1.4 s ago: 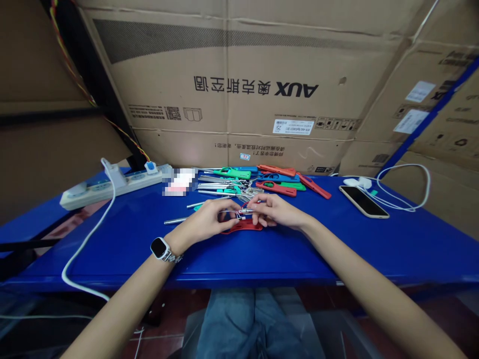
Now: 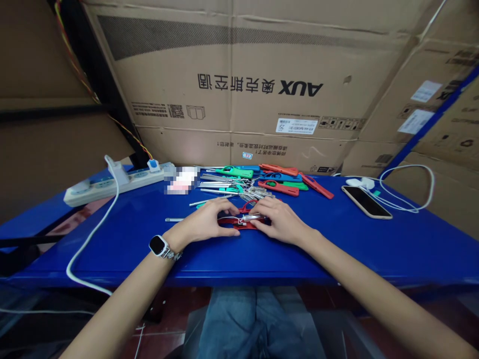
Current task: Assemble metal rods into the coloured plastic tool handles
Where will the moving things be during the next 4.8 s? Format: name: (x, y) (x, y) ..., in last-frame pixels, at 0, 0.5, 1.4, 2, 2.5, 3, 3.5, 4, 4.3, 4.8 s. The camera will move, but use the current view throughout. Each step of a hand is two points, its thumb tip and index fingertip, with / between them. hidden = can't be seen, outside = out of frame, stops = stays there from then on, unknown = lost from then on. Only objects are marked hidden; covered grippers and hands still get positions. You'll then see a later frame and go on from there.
silver metal rod: (177, 219) (176, 220) (175, 222) (178, 223) (181, 222) (181, 222) (174, 223) (171, 226) (169, 226) (173, 223)
left hand: (240, 233)/(239, 217) (237, 229)/(237, 219) (233, 225)/(233, 228) (240, 231)/(240, 232) (241, 231)/(244, 231) (240, 231)/(246, 223) (232, 226)/(238, 207) (224, 221)/(229, 221) (225, 221)/(229, 224) (225, 220)/(226, 226)
right hand: (251, 221)/(249, 219) (251, 223)/(248, 218) (248, 234)/(240, 231) (256, 225)/(243, 222) (252, 224)/(248, 220) (256, 223)/(253, 225) (256, 222)/(253, 225) (238, 219)/(235, 221) (238, 220)/(236, 222) (242, 219)/(239, 226)

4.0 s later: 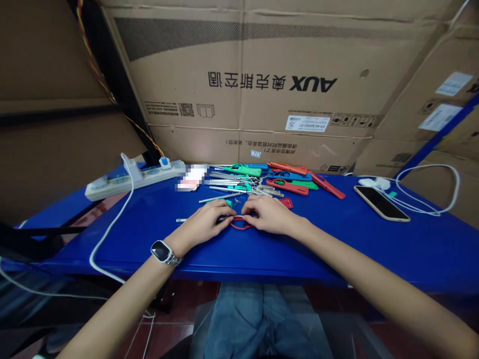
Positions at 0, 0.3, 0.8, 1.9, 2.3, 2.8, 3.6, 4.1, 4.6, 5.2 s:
silver metal rod: (183, 220) (181, 221) (184, 217) (183, 221) (182, 224) (185, 220) (217, 220) (214, 221) (182, 222) (180, 225)
left hand: (233, 218)/(237, 218) (233, 218)/(237, 221) (233, 217)/(234, 223) (230, 222)/(237, 222) (229, 223)/(238, 221) (229, 223)/(239, 219) (223, 223)/(232, 214) (222, 220)/(229, 223) (223, 221)/(233, 222) (227, 223)/(227, 228)

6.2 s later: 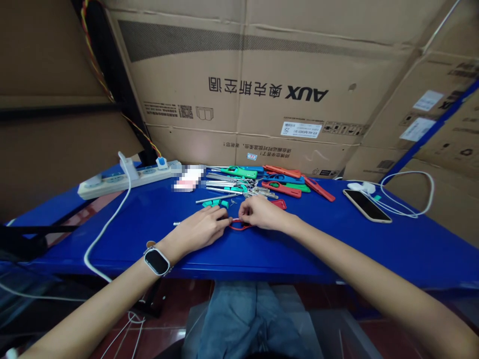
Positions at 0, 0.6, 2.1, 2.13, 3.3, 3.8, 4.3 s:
red plastic handle shell: (243, 225) (250, 222) stops
silver metal rod: (177, 223) (178, 226) (212, 217) stops
red plastic handle cover: (278, 204) hidden (263, 204) (264, 204) (273, 204) stops
green plastic trigger: hidden hidden hidden hidden (214, 203) (215, 199) (225, 200)
left hand: (225, 227)/(228, 227) (226, 228)/(230, 225) (233, 206)/(235, 207) (234, 204)/(236, 206) (217, 192)/(220, 193) (221, 194)/(225, 196) (238, 199)/(242, 196)
right hand: (245, 218)/(241, 223) (245, 217)/(241, 222) (261, 205)/(262, 201) (261, 206)/(262, 202) (239, 187)/(237, 189) (236, 191)/(236, 188) (238, 195)/(239, 194)

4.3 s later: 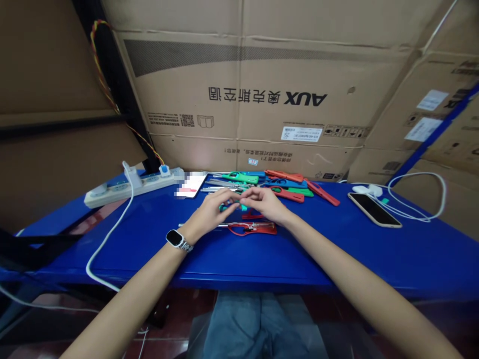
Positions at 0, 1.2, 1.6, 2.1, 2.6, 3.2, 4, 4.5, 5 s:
red plastic handle shell: (254, 228) (249, 229) (248, 229) (242, 230) (243, 229) hidden hidden (247, 230) (263, 225)
silver metal rod: (221, 225) (189, 223) (191, 221) (192, 221) (190, 222) hidden hidden hidden (195, 220)
red plastic handle cover: (254, 215) (254, 215) (254, 215) (254, 215) (254, 215) (254, 215) (254, 215) (254, 215) (266, 209)
green plastic trigger: (227, 206) (241, 226) (243, 226) (244, 226) (245, 226) stops
left hand: (239, 206)/(243, 202) (238, 223)/(238, 226) (239, 224)/(241, 225) (241, 225)/(240, 227) (238, 232)/(237, 235) (240, 231)/(238, 235) (239, 231)/(239, 234) (240, 231)/(241, 233) (247, 234)/(252, 222)
right hand: (239, 202)/(241, 200) (254, 224)/(256, 227) (253, 224)/(256, 228) (242, 229)/(242, 225) (242, 227)/(241, 226) (246, 224)/(245, 226) (247, 225)/(241, 221) (248, 230)/(245, 228) (263, 211)/(260, 208)

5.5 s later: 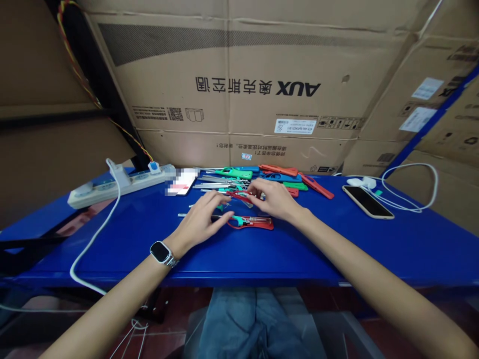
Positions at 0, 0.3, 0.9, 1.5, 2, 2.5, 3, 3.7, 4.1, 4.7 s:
red plastic handle shell: (253, 222) (253, 222) (253, 222) (245, 223) (242, 222) (244, 221) (242, 223) (244, 222) (245, 222) (246, 208)
silver metal rod: (184, 214) (184, 214) (184, 214) (218, 218) (185, 215) (187, 215) (185, 217) (190, 209) (181, 213) (209, 174)
red plastic handle cover: (248, 197) (244, 202) (241, 207) (243, 219) (241, 220) (243, 219) (241, 220) (243, 219) (246, 220) (246, 207)
green plastic trigger: (239, 220) (239, 220) (239, 220) (239, 220) (239, 220) (239, 219) (237, 221) hidden hidden (242, 207)
left hand: (233, 214)/(234, 202) (223, 201)/(229, 196) (219, 202)/(226, 199) (215, 203)/(224, 204) (236, 226)/(235, 213) (242, 228)/(240, 217) (241, 231)/(237, 218) (237, 224)/(235, 220) (234, 225)/(235, 219) (215, 193)/(211, 195)
right hand: (250, 197)/(248, 197) (244, 203)/(240, 202) (245, 203)/(247, 219) (246, 225)/(246, 214) (246, 227)/(245, 218) (246, 225)/(243, 218) (244, 225)/(242, 220) (248, 230)/(253, 224) (246, 229)/(251, 228) (251, 210)/(255, 221)

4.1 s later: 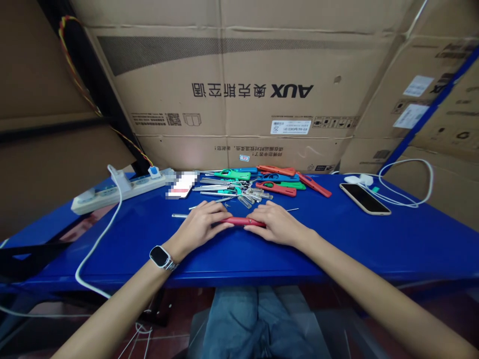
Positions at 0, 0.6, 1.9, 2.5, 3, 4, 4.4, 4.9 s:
red plastic handle shell: (244, 222) (245, 208) (221, 201) (220, 203) (217, 207) (220, 205) (204, 209) (204, 209)
silver metal rod: (181, 215) (208, 176) (247, 187) (247, 193) (248, 197) (249, 195) (249, 197) (251, 194)
red plastic handle cover: (244, 220) (245, 207) (221, 201) hidden hidden hidden hidden hidden
small green plastic collar: hidden hidden (271, 182) (264, 186) (265, 192) (266, 189) (268, 191) (270, 188)
left hand: (233, 226)/(234, 220) (214, 195)/(210, 197) (230, 201)/(228, 206) (231, 203)/(232, 207) (233, 207)/(231, 212) (235, 205)/(237, 202) (236, 206)/(238, 202) (237, 205)/(240, 200)
right hand: (245, 229)/(250, 228) (249, 210)/(254, 221) (269, 178)/(275, 183) (264, 182)/(266, 186) (265, 191)/(272, 191) (265, 189)/(268, 189) (265, 182)/(275, 196) (269, 181)/(274, 188)

